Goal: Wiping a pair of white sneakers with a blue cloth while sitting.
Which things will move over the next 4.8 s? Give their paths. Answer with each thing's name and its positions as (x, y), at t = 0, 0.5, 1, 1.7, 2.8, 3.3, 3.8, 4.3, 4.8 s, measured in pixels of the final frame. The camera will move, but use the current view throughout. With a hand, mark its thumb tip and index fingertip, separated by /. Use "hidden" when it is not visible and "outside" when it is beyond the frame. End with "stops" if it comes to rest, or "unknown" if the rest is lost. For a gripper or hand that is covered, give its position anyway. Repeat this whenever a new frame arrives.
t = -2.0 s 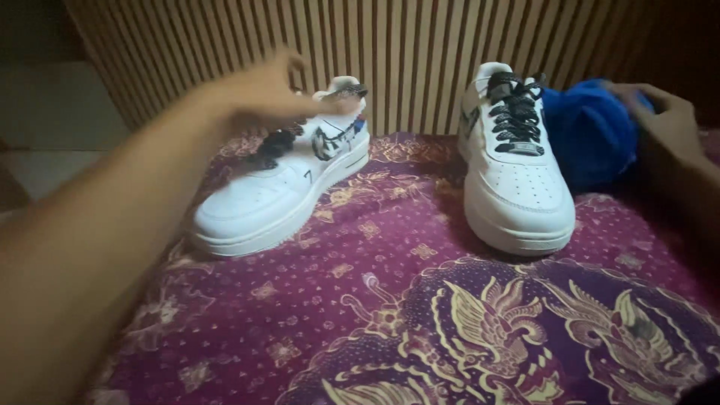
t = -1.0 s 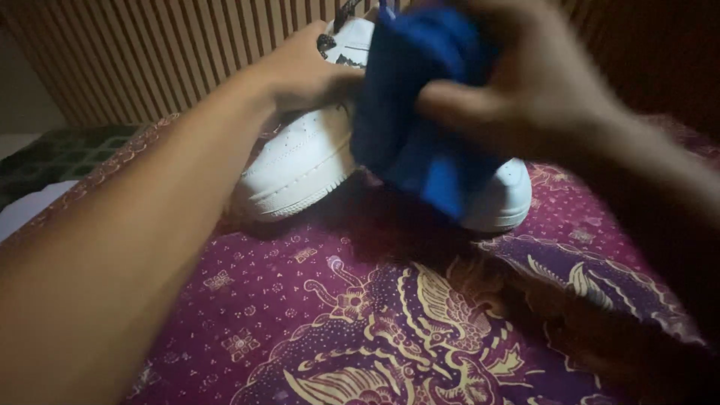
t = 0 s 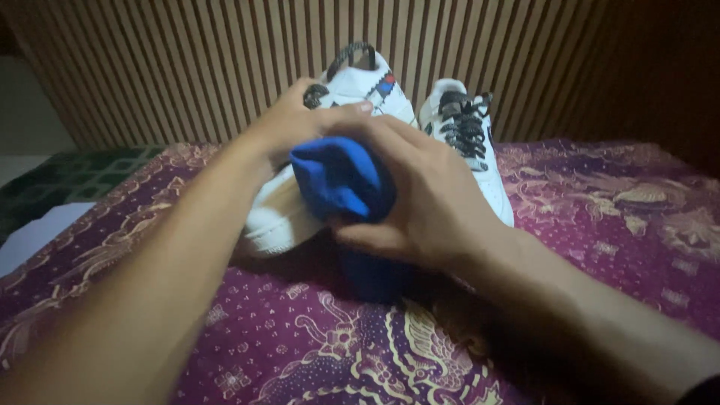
white sneaker with black laces: (332, 141) (331, 147) (316, 162) (321, 158) (336, 135) (328, 144) (306, 165) (300, 186) (310, 174)
white sneaker with black laces: (467, 144) (467, 144) (467, 144) (467, 144) (467, 144) (467, 144) (467, 144) (467, 144) (485, 199)
blue cloth: (354, 197) (355, 201) (366, 190) (378, 163) (328, 213) (345, 192) (372, 161) (374, 190) (458, 143)
left hand: (366, 112)/(331, 91) (369, 113)/(339, 97) (369, 110)/(337, 89) (359, 106)/(349, 93) (351, 92)/(312, 87) (346, 91)/(307, 87) (332, 102)/(329, 93) (339, 124)/(337, 110) (348, 121)/(337, 115)
right hand: (342, 235)/(331, 134) (348, 239)/(329, 129) (357, 206)/(357, 120) (367, 179)/(375, 98) (343, 221)/(329, 154) (361, 195)/(358, 143) (375, 169)/(376, 98) (379, 190)/(371, 128) (484, 123)/(441, 93)

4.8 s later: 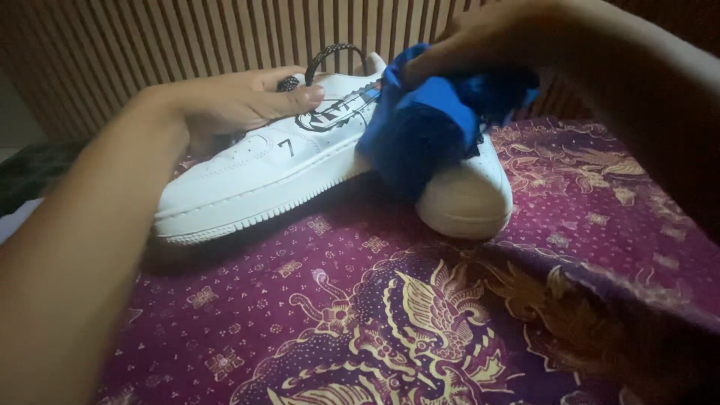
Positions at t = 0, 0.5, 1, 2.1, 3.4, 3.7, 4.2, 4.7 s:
white sneaker with black laces: (287, 152) (281, 149) (282, 146) (295, 160) (284, 159) (289, 157) (314, 164) (352, 184)
white sneaker with black laces: (467, 174) (436, 146) (378, 92) stops
blue cloth: (439, 118) (438, 103) (438, 85) (407, 151) (348, 187) (377, 171) (438, 153) (507, 144)
left hand: (324, 94)/(314, 92) (302, 90)/(312, 98) (305, 92)/(306, 86) (328, 90)/(324, 82) (312, 91)/(318, 81) (313, 95)/(325, 88) (340, 117)/(316, 77) (377, 114)/(377, 89)

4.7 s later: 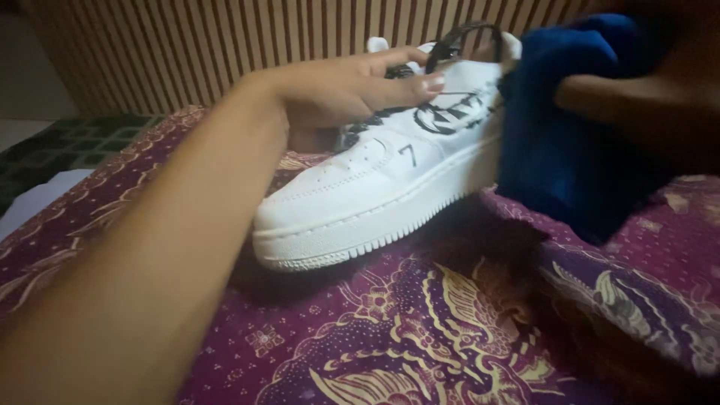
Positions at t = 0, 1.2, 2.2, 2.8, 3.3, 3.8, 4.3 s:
white sneaker with black laces: (399, 163) (382, 140) (393, 149) (374, 156) (379, 158) (380, 158) (358, 159)
blue cloth: (568, 129) (486, 190) (600, 160) (550, 188) (505, 190) (466, 190) (406, 225)
left hand: (438, 90)/(431, 66) (415, 78)/(418, 73) (374, 72)/(402, 57) (311, 108)/(373, 113) (306, 107)/(329, 111) (327, 95)/(356, 111) (329, 99)/(354, 114)
right hand: (531, 117)/(557, 65) (471, 182)/(484, 90) (583, 148)/(630, 78) (534, 184)/(547, 133) (491, 180)/(514, 127) (467, 169)/(485, 124) (404, 183)/(419, 128)

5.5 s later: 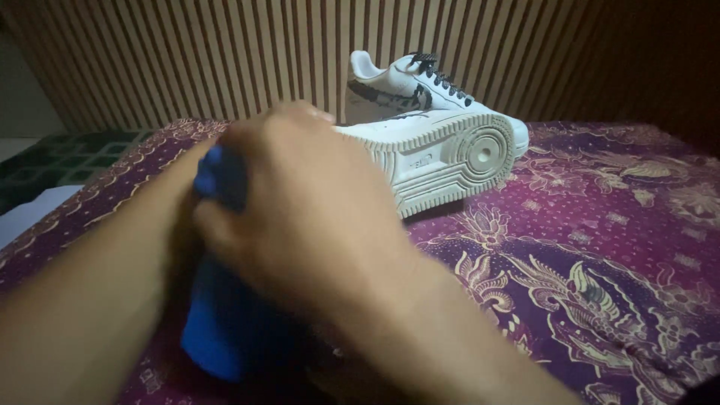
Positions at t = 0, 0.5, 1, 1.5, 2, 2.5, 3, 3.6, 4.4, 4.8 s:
white sneaker with black laces: (399, 166) (359, 144) (371, 138) (367, 153) (373, 149) (372, 156) (372, 150) (341, 162) (417, 175) (410, 182)
blue cloth: (231, 281) (336, 267) (487, 209) (541, 210) (529, 225) (506, 223) (456, 221) (402, 263) (240, 245) (217, 263)
left hand: (322, 119)/(342, 134) (320, 124)/(347, 133) (317, 173)/(379, 89) (337, 149)/(372, 96) (341, 131)/(362, 91) (341, 133)/(362, 102) (349, 127)/(372, 100) (358, 120)/(379, 112) (369, 149)/(383, 145) (374, 148)/(389, 146)
right hand: (216, 202)/(234, 162) (343, 216)/(353, 163) (503, 175)/(521, 118) (553, 163)/(569, 127) (518, 172)/(529, 117) (494, 177)/(522, 125) (445, 179)/(463, 139) (390, 169)/(405, 156) (251, 260)/(288, 228) (225, 278)/(265, 227)

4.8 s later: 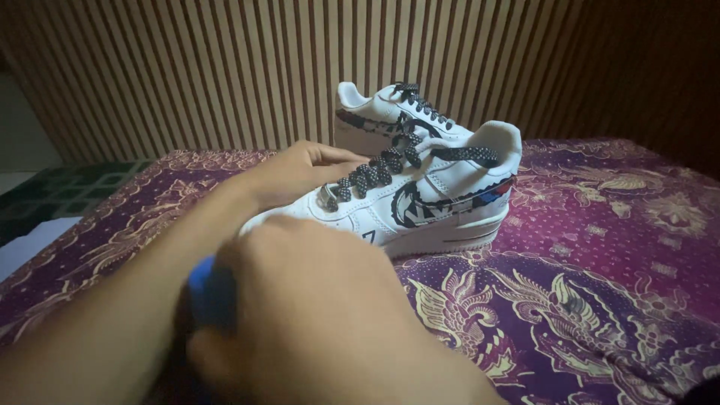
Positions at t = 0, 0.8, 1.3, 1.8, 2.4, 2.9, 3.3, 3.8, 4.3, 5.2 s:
white sneaker with black laces: (394, 202) (376, 207) (385, 218) (382, 197) (378, 185) (382, 190) (425, 247) (307, 176) (310, 202) (358, 172)
blue cloth: (212, 295) (475, 225) (552, 205) (556, 223) (543, 250) (510, 263) (497, 268) (518, 218) (501, 226) (538, 193)
left hand: (357, 173)/(371, 170) (378, 251)/(368, 187) (375, 258)/(375, 182) (341, 235)/(380, 160) (311, 182)/(352, 140) unknown

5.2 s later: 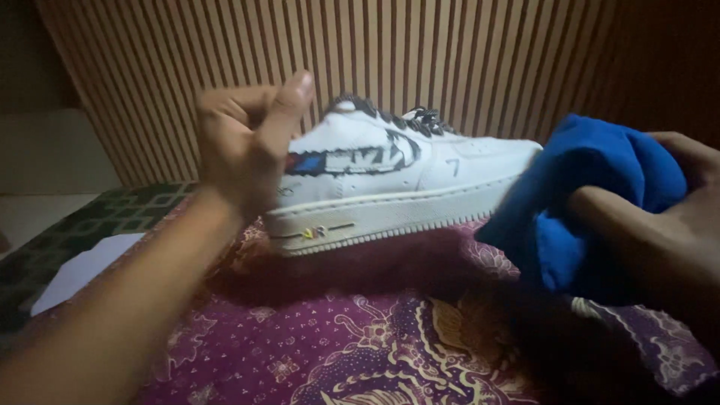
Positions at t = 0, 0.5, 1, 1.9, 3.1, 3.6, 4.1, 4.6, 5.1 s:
white sneaker with black laces: (388, 180) (407, 219) (400, 198) (386, 203) (370, 182) (480, 198) (347, 195) (391, 208) (387, 206)
blue cloth: (574, 202) (555, 217) (534, 234) (458, 259) (429, 215) (308, 237) (418, 216) (503, 202) (499, 214)
left hand: (302, 84)/(285, 142) (324, 119)/(313, 164) (322, 108)/(316, 157) (317, 103)/(309, 154) (323, 111)/(338, 151) (312, 130)/(332, 158) (303, 110)/(318, 166) (307, 119)/(316, 168) (303, 118)/(314, 168)

